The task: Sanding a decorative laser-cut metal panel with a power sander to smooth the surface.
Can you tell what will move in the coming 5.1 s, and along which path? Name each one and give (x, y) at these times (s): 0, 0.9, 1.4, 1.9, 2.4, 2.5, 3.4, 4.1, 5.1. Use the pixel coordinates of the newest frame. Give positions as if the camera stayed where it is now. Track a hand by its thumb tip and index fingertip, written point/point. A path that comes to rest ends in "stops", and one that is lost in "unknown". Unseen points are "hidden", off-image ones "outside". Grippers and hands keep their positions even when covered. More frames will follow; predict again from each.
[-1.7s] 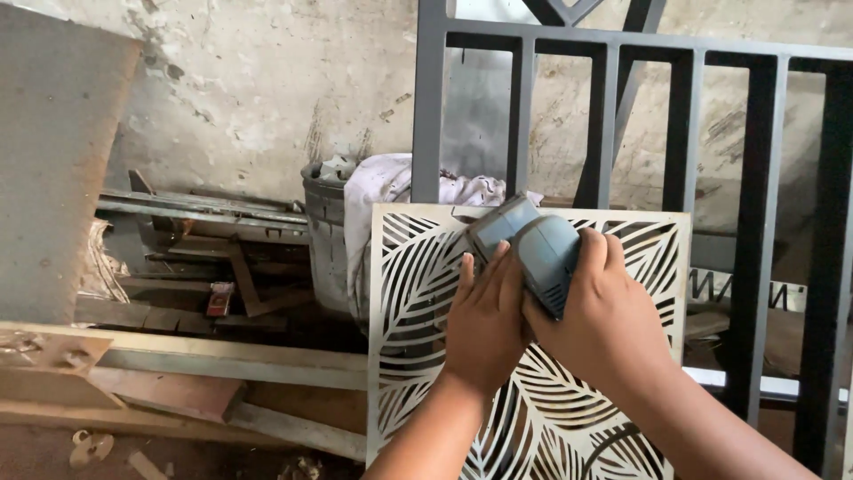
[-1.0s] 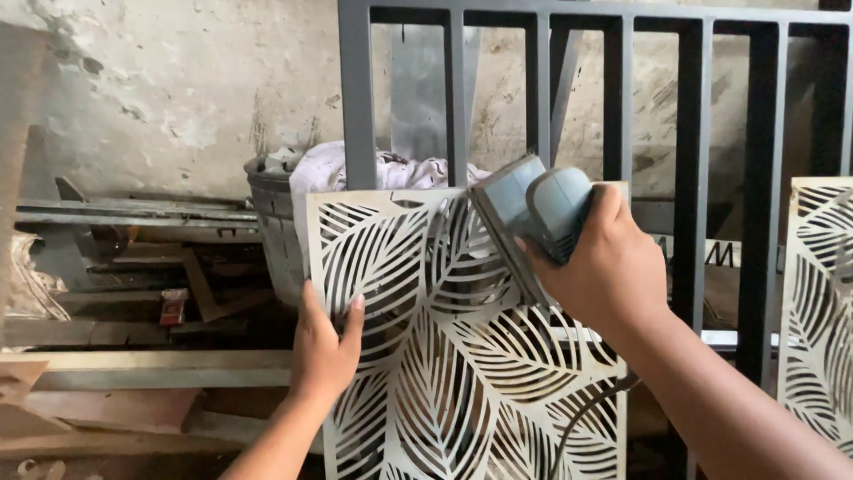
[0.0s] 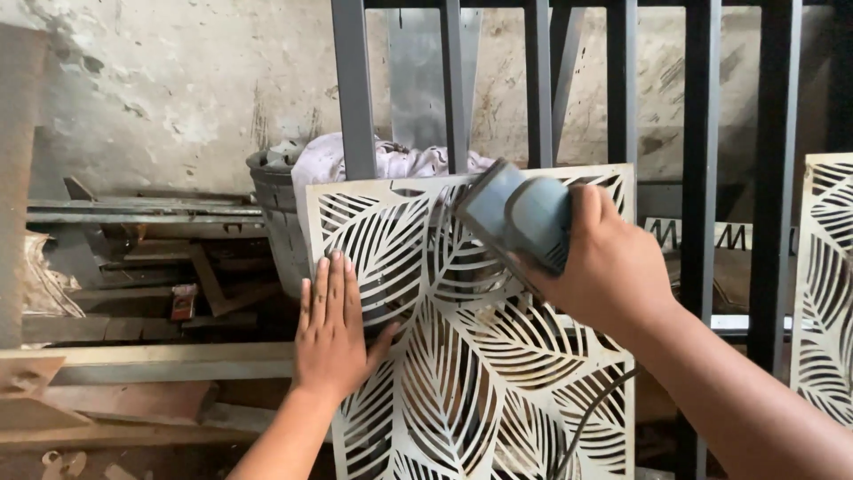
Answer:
blue-grey corded power sander: (526, 227) (557, 208) (563, 208) (567, 204) (577, 209) (545, 225) (537, 230) (521, 227) (485, 203)
left hand: (398, 327)/(347, 264) (356, 312)/(300, 270) (355, 304)/(312, 281) (354, 306)/(310, 283) (356, 302)/(312, 284) (358, 302)/(313, 284) (362, 303)/(319, 283) (361, 321)/(307, 300) (351, 345)/(324, 374)
right hand: (510, 259)/(571, 208) (540, 229)/(611, 197) (549, 229)/(622, 197) (547, 215)/(623, 192) (553, 222)/(625, 198) (528, 259)/(590, 208) (524, 263)/(586, 215) (505, 256)/(569, 219) (466, 231)/(533, 194)

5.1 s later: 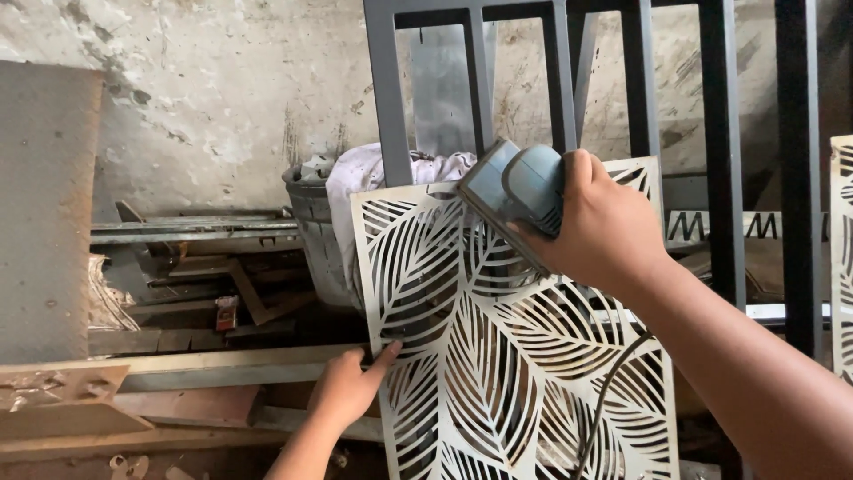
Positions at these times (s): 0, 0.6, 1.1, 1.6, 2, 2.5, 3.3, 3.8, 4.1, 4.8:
blue-grey corded power sander: (524, 200) (546, 222) (536, 246) (588, 205) (598, 210) (621, 201) (617, 178) (598, 173) (598, 167) (633, 191)
left hand: (399, 343)/(374, 373) (402, 340)/(366, 381) (401, 337)/(371, 365) (403, 340)/(352, 368) (399, 338)/(357, 344) (405, 337)/(380, 372) (403, 338)/(396, 364) (402, 333)/(393, 350) (403, 338)/(388, 372) (402, 336)/(397, 359)
right hand: (508, 228)/(570, 189) (530, 254)/(592, 211) (540, 290)/(575, 229) (571, 222)/(640, 192) (585, 233)/(649, 188) (604, 220)/(672, 184) (590, 184)/(667, 164) (574, 182)/(649, 155) (573, 174)/(648, 149) (610, 206)/(680, 178)

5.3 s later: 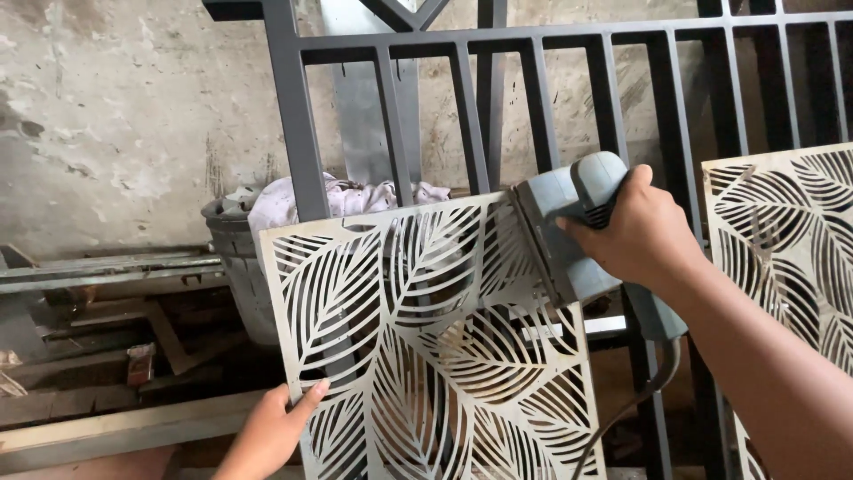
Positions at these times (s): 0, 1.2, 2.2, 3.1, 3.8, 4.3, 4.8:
blue-grey corded power sander: (584, 227) (565, 231) (562, 233) (546, 237) (529, 230) (519, 233) (505, 236)
left hand: (326, 379)/(324, 392) (324, 378)/(317, 398) (324, 378)/(314, 406) (324, 377)/(312, 402) (326, 377)/(287, 384) stops
right hand: (562, 221)/(625, 202) (546, 233)/(606, 210) (542, 233)/(602, 210) (527, 243)/(584, 215) (510, 235)/(568, 208) (500, 239)/(557, 212) (484, 245)/(542, 213)

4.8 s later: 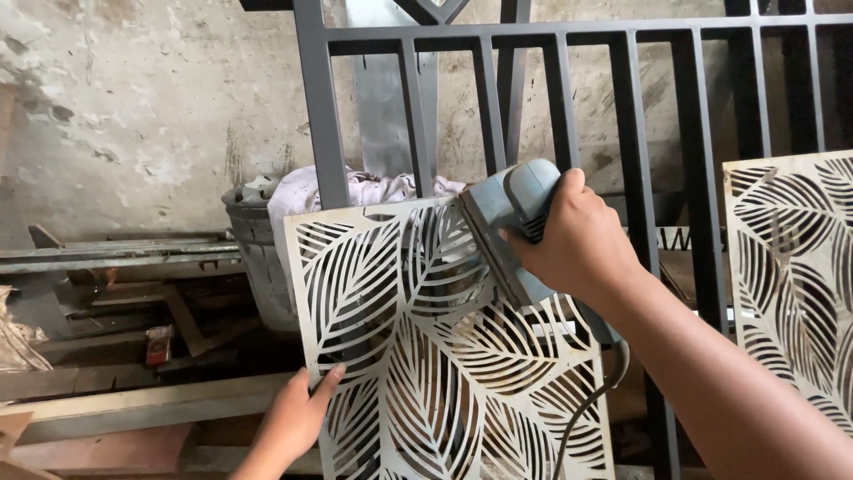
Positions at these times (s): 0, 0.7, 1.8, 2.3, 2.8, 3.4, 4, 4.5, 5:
blue-grey corded power sander: (524, 229) (535, 226) (618, 219) (608, 230) (619, 225) stops
left hand: (341, 362)/(305, 370) (342, 360)/(329, 396) (339, 359)/(314, 373) (338, 363)/(297, 370) (338, 364)/(297, 370) (337, 360)/(299, 368) (339, 361)/(315, 379) (338, 360)/(319, 376) (339, 360)/(325, 378)
right hand: (503, 237)/(561, 207) (515, 233)/(570, 208) (593, 211)/(659, 193) (588, 225)/(653, 205) (599, 215)/(666, 198) stops

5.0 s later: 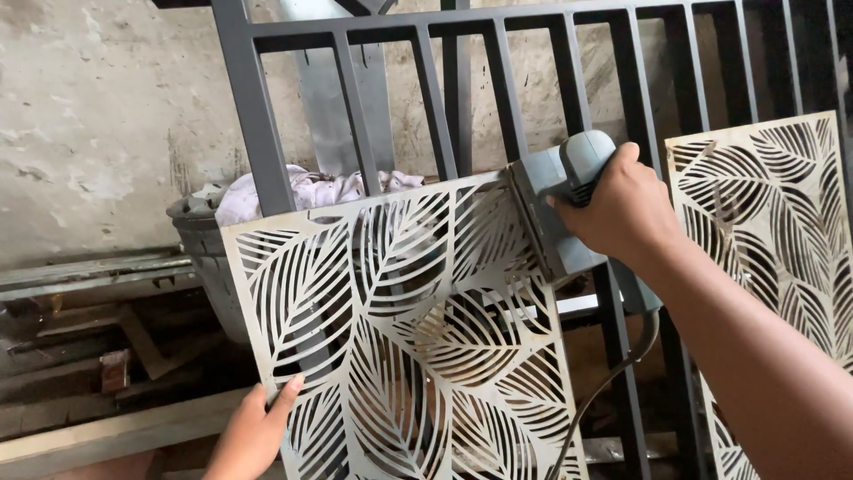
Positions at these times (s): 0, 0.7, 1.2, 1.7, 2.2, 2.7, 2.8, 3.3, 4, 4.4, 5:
blue-grey corded power sander: (573, 207) (571, 208) (563, 210) (498, 223) (520, 227) (521, 235) (522, 234) (488, 244) (515, 232) (493, 253) (513, 234)
left hand: (300, 370)/(290, 389) (297, 370)/(256, 387) (302, 371)/(261, 390) (299, 373)/(259, 385) stops
right hand: (551, 201)/(614, 178) (551, 202)/(613, 178) (542, 212)/(600, 184) (482, 236)/(538, 205) (510, 233)/(549, 148) (508, 230)/(550, 174) (511, 221)/(553, 168) (475, 240)/(512, 176) (502, 215)/(545, 159) (481, 253)/(513, 190) (499, 223)/(540, 163)

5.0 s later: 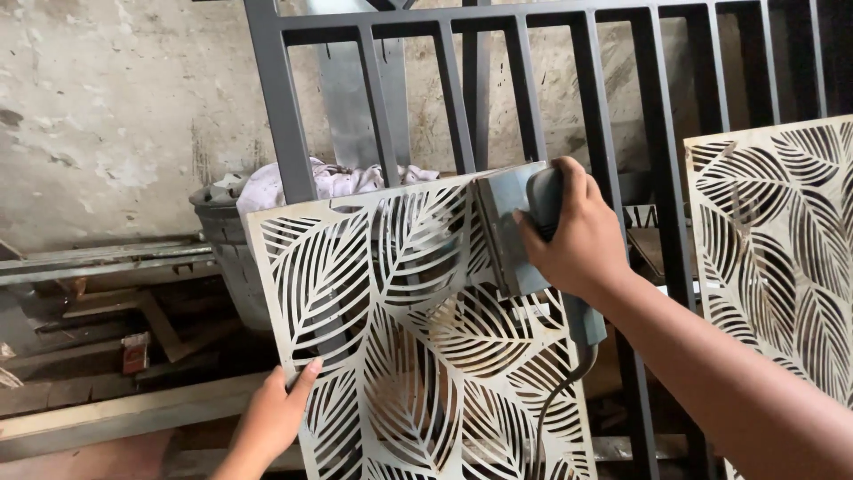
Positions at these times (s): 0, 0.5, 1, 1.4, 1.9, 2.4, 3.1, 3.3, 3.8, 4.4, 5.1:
blue-grey corded power sander: (529, 228) (545, 237) (510, 247) (531, 234) (489, 252) (481, 251) (532, 232) (553, 236) (550, 251) (500, 271) (513, 262)
left hand: (317, 359)/(277, 367) (317, 359)/(279, 367) (316, 359)/(293, 388) (318, 358)/(278, 367) (318, 356)/(280, 369) (319, 358)/(275, 369) (376, 384)/(320, 315) stops
right hand: (516, 217)/(558, 158) (532, 227)/(575, 172) (499, 247)/(531, 185) (517, 225)/(559, 168) (478, 260)/(506, 196) (466, 254)/(496, 191) (522, 226)/(560, 167) (539, 230)/(580, 173) (541, 250)/(581, 190) (491, 286)/(513, 217) (502, 277)/(528, 202)

